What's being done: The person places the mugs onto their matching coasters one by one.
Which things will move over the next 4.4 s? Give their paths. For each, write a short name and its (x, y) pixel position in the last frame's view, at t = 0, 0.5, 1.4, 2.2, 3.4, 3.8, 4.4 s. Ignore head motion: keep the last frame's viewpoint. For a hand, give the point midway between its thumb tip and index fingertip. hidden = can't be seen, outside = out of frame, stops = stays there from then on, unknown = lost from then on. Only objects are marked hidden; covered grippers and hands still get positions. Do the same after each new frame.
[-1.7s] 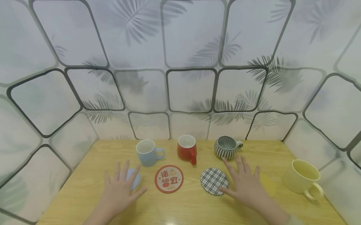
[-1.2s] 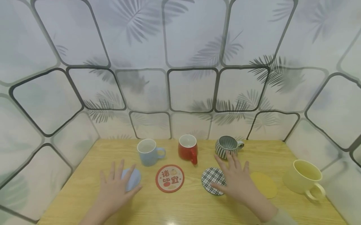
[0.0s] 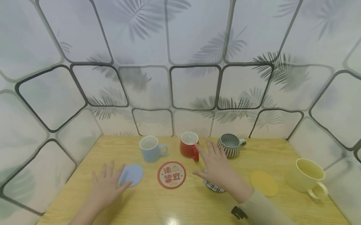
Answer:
left hand: (129, 172) (125, 175) stops
right hand: (193, 157) (183, 154) (172, 154) (166, 152) stops

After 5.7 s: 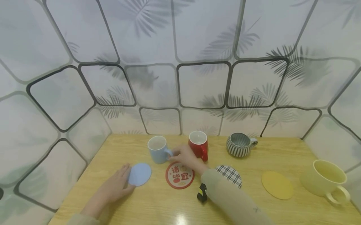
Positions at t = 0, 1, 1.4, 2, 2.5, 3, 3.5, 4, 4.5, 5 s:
light blue mug: (159, 149) (158, 146) (152, 151) (145, 158) (139, 163) (138, 166) stops
right hand: (168, 158) (157, 159) (150, 166) (142, 174) (137, 180) (134, 186) (130, 186) (126, 183) stops

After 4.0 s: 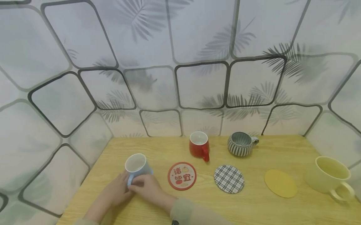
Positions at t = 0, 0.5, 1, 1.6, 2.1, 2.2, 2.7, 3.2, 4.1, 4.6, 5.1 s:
left hand: (136, 179) (136, 179) (136, 179) (137, 179) (134, 180) (134, 179) (128, 171) (123, 163) (137, 160) (146, 162) (154, 163)
right hand: (129, 186) (129, 185) (128, 185) (134, 182) (144, 177) (146, 176) (154, 166) (161, 159) (176, 148) (185, 144) (194, 142)

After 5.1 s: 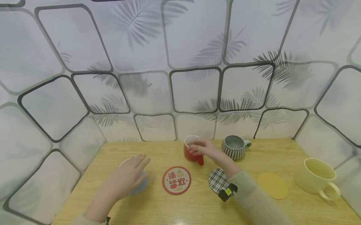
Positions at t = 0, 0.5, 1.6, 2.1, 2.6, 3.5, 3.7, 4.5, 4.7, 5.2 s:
left hand: (149, 166) (155, 170) (163, 178) (164, 179) (166, 178) stops
right hand: (189, 146) (197, 145) (205, 152) (205, 154) (203, 155) (198, 156) (197, 157) (195, 158) (194, 160) (191, 161)

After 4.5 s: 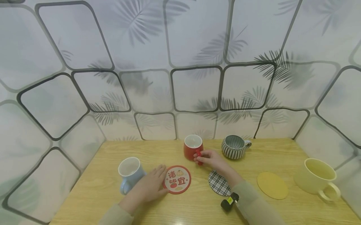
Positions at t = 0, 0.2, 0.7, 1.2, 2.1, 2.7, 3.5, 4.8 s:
red mug: (193, 148) (193, 148) (192, 149) (195, 149) (195, 149) (192, 152) (188, 157) (179, 167)
right hand: (195, 157) (194, 159) (191, 161) (191, 159) (190, 160) (187, 164) (182, 169) (173, 182)

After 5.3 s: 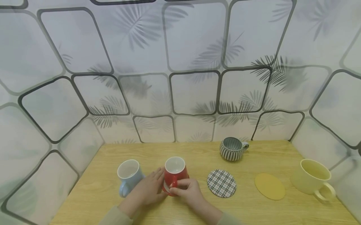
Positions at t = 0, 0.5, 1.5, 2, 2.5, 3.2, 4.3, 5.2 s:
left hand: (168, 181) (168, 181) (167, 181) (168, 180) (166, 181) (164, 183) (166, 174) (184, 177)
right hand: (170, 187) (167, 191) (166, 191) (169, 191) (173, 190) (177, 187) (193, 170) (205, 164)

